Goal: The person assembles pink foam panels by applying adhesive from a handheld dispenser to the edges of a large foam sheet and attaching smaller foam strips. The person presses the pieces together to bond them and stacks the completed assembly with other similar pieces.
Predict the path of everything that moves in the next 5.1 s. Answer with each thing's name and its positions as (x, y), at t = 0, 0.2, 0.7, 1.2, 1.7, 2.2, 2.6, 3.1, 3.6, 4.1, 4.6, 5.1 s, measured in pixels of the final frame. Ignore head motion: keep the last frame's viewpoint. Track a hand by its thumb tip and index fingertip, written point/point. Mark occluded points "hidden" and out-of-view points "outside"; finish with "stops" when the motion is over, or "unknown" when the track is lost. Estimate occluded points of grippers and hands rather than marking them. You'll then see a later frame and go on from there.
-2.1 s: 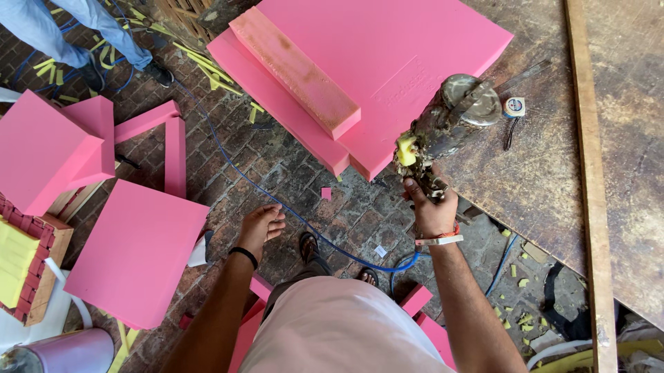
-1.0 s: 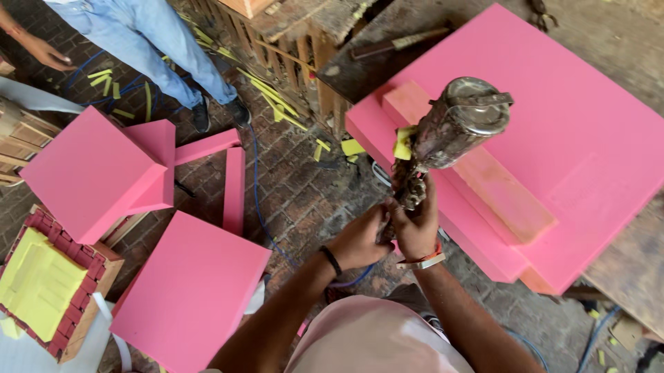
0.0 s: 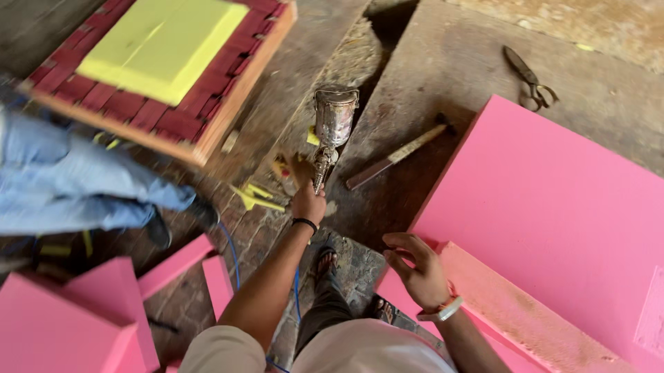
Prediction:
glue spray gun with metal cup: (332, 124) (349, 119) (349, 125) (329, 106) stops
long pink foam strip with glued face: (539, 321) (539, 321) (539, 321) (539, 321) (539, 321) (539, 321) (539, 321) (539, 321) (539, 321) (539, 321) (539, 321) (516, 315)
left hand: (321, 188)/(319, 184) (333, 170)/(332, 167) (326, 198)/(330, 188) (280, 266)/(281, 258) outside outside outside outside outside outside outside outside/(554, 359)
right hand: (388, 255)/(387, 239) (395, 241)/(397, 226) (382, 238)/(383, 228) (356, 260)/(350, 249) (286, 359)/(276, 354) outside outside outside outside outside outside/(663, 332) (611, 315)/(578, 308)

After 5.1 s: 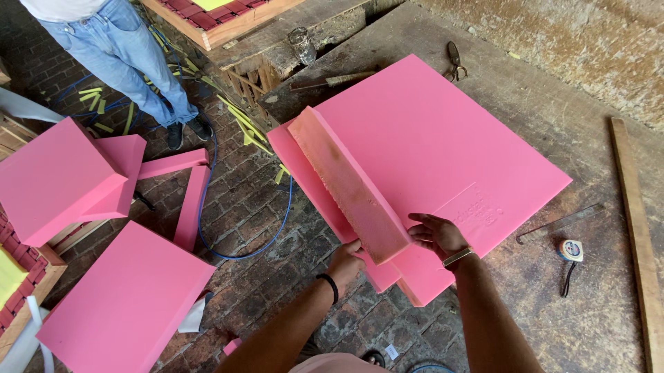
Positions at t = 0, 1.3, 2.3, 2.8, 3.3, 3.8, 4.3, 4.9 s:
long pink foam strip with glued face: (348, 184) outside outside outside outside outside outside outside
left hand: (362, 266)/(371, 236) (454, 350)/(444, 295) (353, 345)/(364, 330) (373, 299)/(377, 294) (376, 299)/(376, 295) (376, 302)/(375, 298) (376, 303)/(380, 296) (412, 321)/(440, 265)
right hand: (421, 214)/(409, 215) (477, 332)/(476, 311) outside/(429, 370) (429, 352)/(426, 348) (429, 348)/(429, 348) (424, 346)/(427, 348) (432, 344)/(430, 344) (468, 326)/(462, 323)

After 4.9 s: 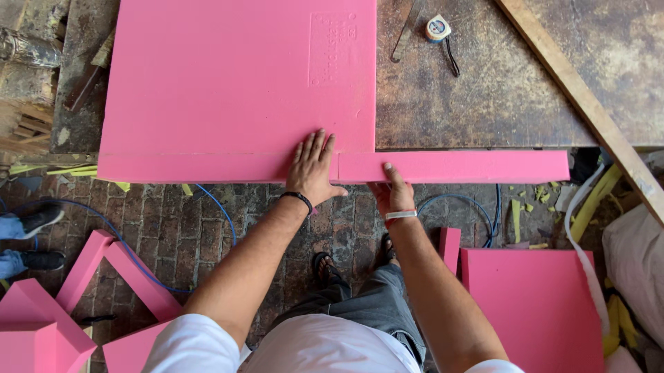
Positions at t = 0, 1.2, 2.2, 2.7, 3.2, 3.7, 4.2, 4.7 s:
long pink foam strip with glued face: (453, 167) (452, 132) (470, 146) stops
hacksaw blade: (408, 26) (408, 26) (390, 36) (402, 124) (381, 146) (381, 134) (380, 148) (379, 145)
left hand: (348, 196)/(329, 130) (343, 153)/(328, 98) (370, 168)/(368, 113) (371, 166)/(365, 110) stops
right hand: (387, 157)/(385, 158) (357, 135)/(349, 145) (383, 62)/(387, 66) (394, 186)/(401, 173) (385, 210)/(390, 189) (381, 196)/(387, 176) (381, 208)/(387, 187) (382, 204)/(386, 185)

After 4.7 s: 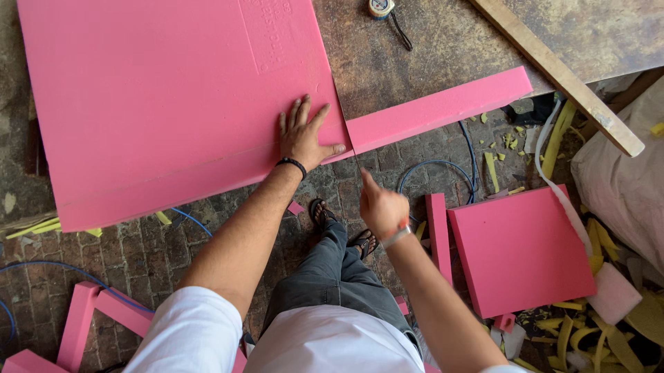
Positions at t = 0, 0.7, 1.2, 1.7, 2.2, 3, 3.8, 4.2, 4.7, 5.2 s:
long pink foam strip with glued face: (437, 110) (437, 110) (437, 110) (437, 110) (437, 110) (437, 113) outside outside (405, 52) (405, 52)
hacksaw blade: (348, 130) (356, 156) (358, 166) (355, 170) (367, 205) (441, 76) outside outside (332, 43) (307, 54)
left hand: (346, 151)/(327, 100) (342, 150)/(359, 137) (336, 149)/(358, 137) (322, 153)/(359, 134) (330, 153)/(356, 136) (329, 171)/(318, 125) (335, 165)/(300, 113) (329, 159)/(290, 108) (307, 204)/(265, 199) (289, 224)/(268, 220)
right hand: (363, 189)/(364, 170) (363, 210)/(365, 189) (364, 215)/(365, 193) (362, 216)/(362, 196) (381, 264)/(381, 242) (401, 128)/(400, 144) (482, 8)/(485, 19) (470, 58)/(469, 64) (353, 103)/(357, 70) (287, 153)/(255, 95)

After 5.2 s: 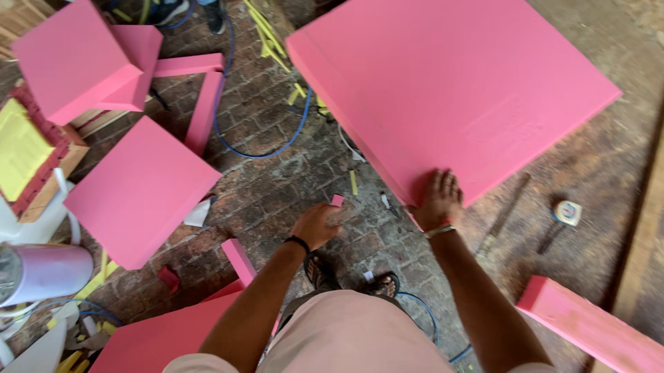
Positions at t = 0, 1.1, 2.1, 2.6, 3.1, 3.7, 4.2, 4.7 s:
left hand: (340, 228)/(337, 209) (404, 236)/(392, 214) (390, 190)/(370, 168) (362, 162)/(388, 119) (379, 169)/(400, 148) (361, 130)/(374, 129) (332, 130)/(356, 104) (316, 120)/(346, 89)
right hand: (401, 206)/(441, 165) (425, 191)/(438, 162) (435, 186)/(444, 164) (361, 170)/(403, 134) (372, 167)/(398, 151) (353, 140)/(382, 118) (328, 130)/(365, 109) (319, 129)/(361, 110)

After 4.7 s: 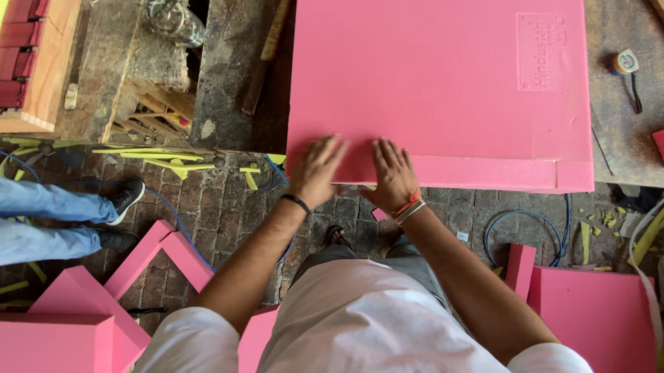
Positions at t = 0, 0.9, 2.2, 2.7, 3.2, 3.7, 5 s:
large embossed pink foam sheet: (438, 57) (438, 57) (438, 57) (438, 57) (438, 57) (442, 51) outside
left hand: (343, 188)/(346, 139) (398, 213)/(394, 149) (453, 192)/(470, 155) (493, 208)/(500, 154) (470, 188)/(496, 155) (483, 192)/(514, 142) outside
right hand: (359, 193)/(376, 141) (434, 202)/(462, 153) (572, 175)/(569, 167) (535, 193)/(549, 174) (519, 203)/(562, 162) (527, 193)/(562, 158) outside

